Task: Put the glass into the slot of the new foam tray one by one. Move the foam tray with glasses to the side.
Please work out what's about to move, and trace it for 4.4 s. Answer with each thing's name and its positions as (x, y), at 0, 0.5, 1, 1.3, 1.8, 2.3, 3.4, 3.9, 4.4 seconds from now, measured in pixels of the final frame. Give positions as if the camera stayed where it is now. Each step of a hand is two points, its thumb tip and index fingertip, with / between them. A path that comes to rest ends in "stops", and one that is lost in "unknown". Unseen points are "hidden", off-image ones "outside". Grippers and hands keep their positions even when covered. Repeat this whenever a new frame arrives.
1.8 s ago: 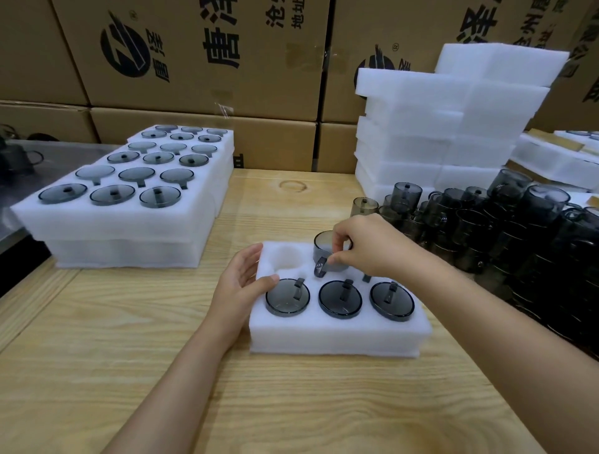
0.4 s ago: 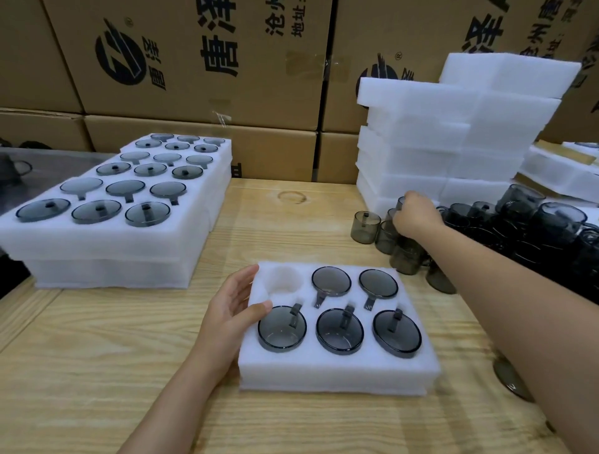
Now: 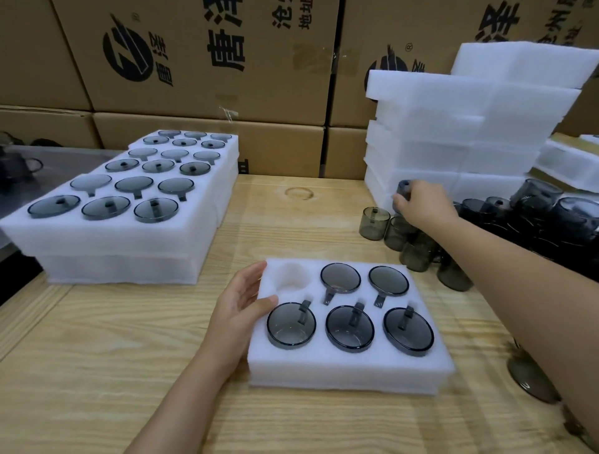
white foam tray: (348, 330) (348, 330) (348, 330) (348, 330) (348, 330) (348, 330) (279, 210) (280, 181) (274, 176)
smoky glass cup: (406, 194) (301, 245) (298, 261) (295, 266) (293, 274) (252, 160) stops
left hand: (276, 302)/(272, 265) (255, 237)/(268, 220) (283, 265)/(284, 246) (284, 280)/(284, 259) (284, 274)/(293, 269) (283, 276)/(285, 240) (279, 228)/(304, 201) (284, 195)/(302, 175) (301, 204)/(304, 173)
right hand: (398, 195)/(406, 203) (303, 261)/(319, 255) (296, 278)/(286, 234) (293, 283)/(281, 246) (302, 261)/(289, 266) (300, 256)/(289, 233) (323, 293)/(337, 270) unknown

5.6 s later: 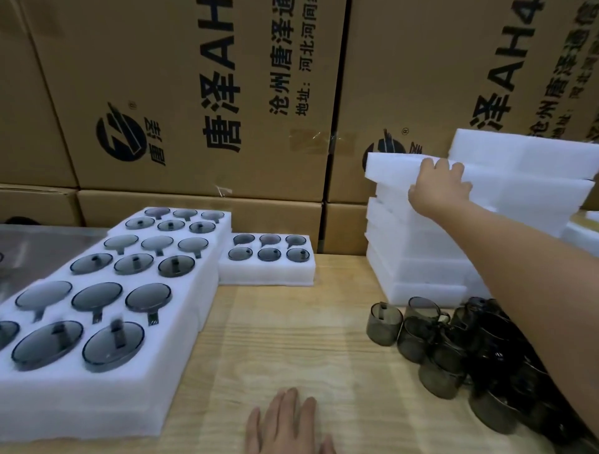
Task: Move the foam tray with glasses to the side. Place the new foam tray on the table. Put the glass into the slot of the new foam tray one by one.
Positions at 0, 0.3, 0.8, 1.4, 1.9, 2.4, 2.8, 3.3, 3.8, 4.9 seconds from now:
white foam tray: (426, 180) (423, 151) (365, 432) outside hidden hidden hidden hidden hidden hidden
smoky glass cup: hidden hidden hidden (597, 432) (541, 382) (528, 385) (469, 431) outside outside outside
left hand: (337, 450)/(319, 441) outside/(318, 434) (234, 413)/(244, 392) outside/(244, 437) outside outside outside outside outside/(413, 436) outside/(367, 444)
right hand: (419, 186)/(429, 168) (416, 180)/(428, 157) outside/(394, 443) outside (526, 377)/(536, 349) (540, 388)/(526, 373) (452, 411)/(489, 436) outside outside/(400, 400) outside/(384, 426)

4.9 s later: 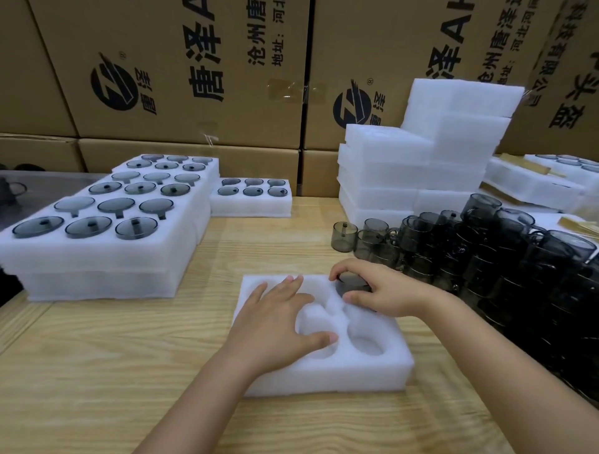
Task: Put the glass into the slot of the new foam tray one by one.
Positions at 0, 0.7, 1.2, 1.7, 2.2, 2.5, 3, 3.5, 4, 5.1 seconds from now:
smoky glass cup: (353, 286) (345, 286) (338, 287) stops
smoky glass cup: hidden hidden (417, 232) (409, 236) (342, 247) (313, 281) (307, 288) (298, 288) (286, 288) (286, 288)
smoky glass cup: hidden hidden hidden hidden hidden hidden (381, 261) (381, 261) (374, 252) (244, 271)
left hand: (336, 333)/(317, 289) (378, 319)/(350, 268) (263, 264)/(268, 250) (268, 314)/(252, 272) (259, 301)/(248, 273) (260, 302)/(248, 273) (261, 301)/(248, 272) (259, 302)/(249, 273) (256, 303)/(249, 274) (250, 279)/(248, 268)
right hand: (343, 293)/(329, 278) (348, 261)/(347, 272) (376, 236)/(374, 236) (403, 227)/(415, 243) (337, 240)/(364, 250) (310, 275)/(315, 251) (295, 271)/(301, 259) (277, 269)/(283, 258) (369, 241)/(374, 246) (272, 270)/(261, 265)

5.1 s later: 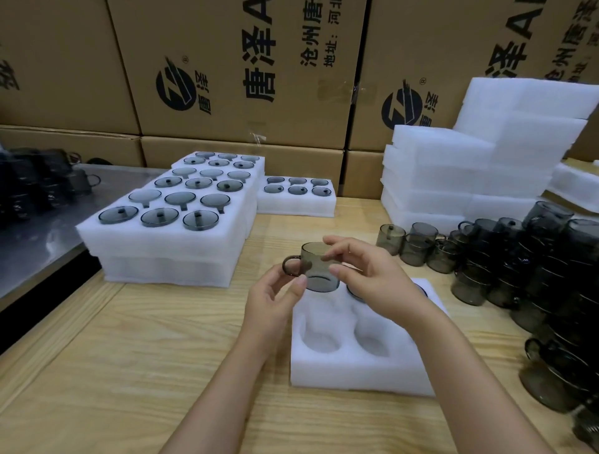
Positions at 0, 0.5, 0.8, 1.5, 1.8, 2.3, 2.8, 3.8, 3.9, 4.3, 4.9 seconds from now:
white foam tray: (370, 335) (370, 335) (370, 335) (370, 335) (370, 335) (370, 335) (370, 335) (357, 321) stops
smoky glass cup: (319, 267) (322, 261) (332, 273) (329, 285) stops
smoky glass cup: (470, 287) (470, 287) (470, 287) (470, 287) (470, 287) (470, 287) (470, 286) (428, 305) (413, 309) (409, 304) (418, 316)
left hand: (308, 276)/(304, 265) (332, 287)/(314, 278) (313, 286)/(303, 258) (311, 289)/(319, 274) (310, 290)/(313, 266) (316, 303)/(306, 260) (311, 301)/(305, 263) (296, 292)/(290, 258) (298, 291)/(291, 259) (295, 290)/(291, 261) (412, 269)/(412, 258)
right hand: (330, 269)/(322, 262) (313, 254)/(327, 253) (327, 272)/(328, 243) (311, 284)/(307, 270) (329, 282)/(313, 257) (396, 243)/(385, 238) (463, 281)/(469, 271) (411, 284)/(428, 268) (392, 289)/(405, 274) (381, 299)/(393, 273) (389, 305)/(389, 281)

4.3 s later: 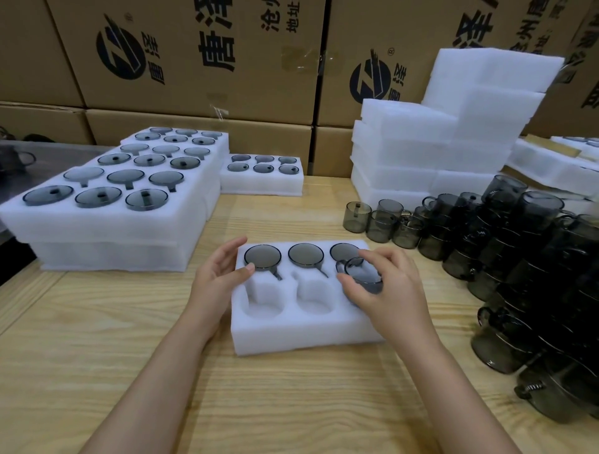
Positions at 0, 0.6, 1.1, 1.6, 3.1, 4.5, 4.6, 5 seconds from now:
white foam tray: (314, 298) (314, 298) (314, 298) (314, 298) (314, 298) (325, 305) stops
smoky glass cup: (362, 279) (370, 290) (372, 296) (370, 297) (385, 321) stops
smoky glass cup: (502, 344) (502, 344) (502, 344) (502, 344) (440, 318) (325, 293) (324, 292) (329, 305)
left hand: (254, 270)/(249, 240) (370, 243)/(371, 233) (355, 250)/(347, 233) (351, 252)/(345, 230) (253, 278)/(227, 243) (253, 307)/(265, 255) (262, 302)/(267, 254) (312, 249)/(302, 243)
right hand: (340, 275)/(354, 249) (348, 281)/(350, 257) (367, 255)/(368, 246) (362, 260)/(370, 246) (424, 322)/(429, 313) (297, 299)/(312, 262) (294, 303)/(315, 273) (326, 254)/(338, 232)

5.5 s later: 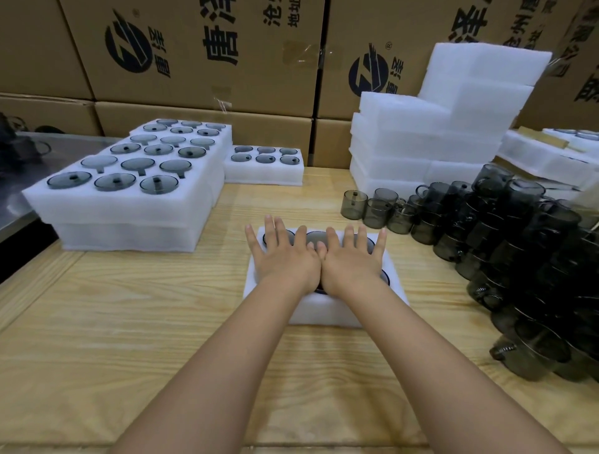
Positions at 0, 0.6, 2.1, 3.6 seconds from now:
smoky glass cup: (529, 352) (529, 352) (419, 261) (277, 274)
left hand: (310, 238)/(299, 220) (277, 269)/(276, 242) (250, 273)/(257, 252) (277, 276)/(276, 246)
right hand: (321, 243)/(333, 223) (372, 273)/(381, 253) (378, 272)/(412, 235) (261, 300)/(281, 253)

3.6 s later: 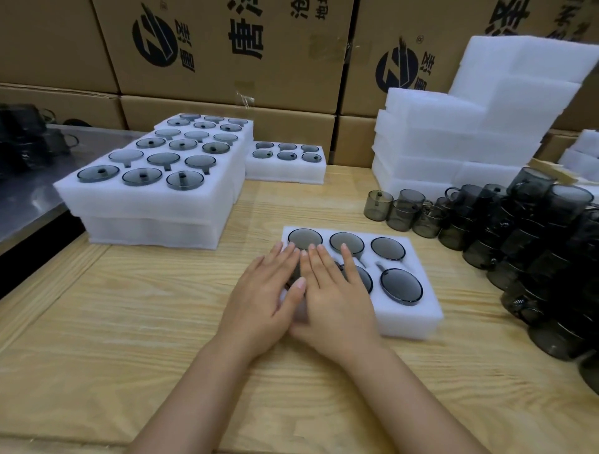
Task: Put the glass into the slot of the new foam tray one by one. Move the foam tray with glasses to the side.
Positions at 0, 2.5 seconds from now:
smoky glass cup: (298, 275) (262, 136)

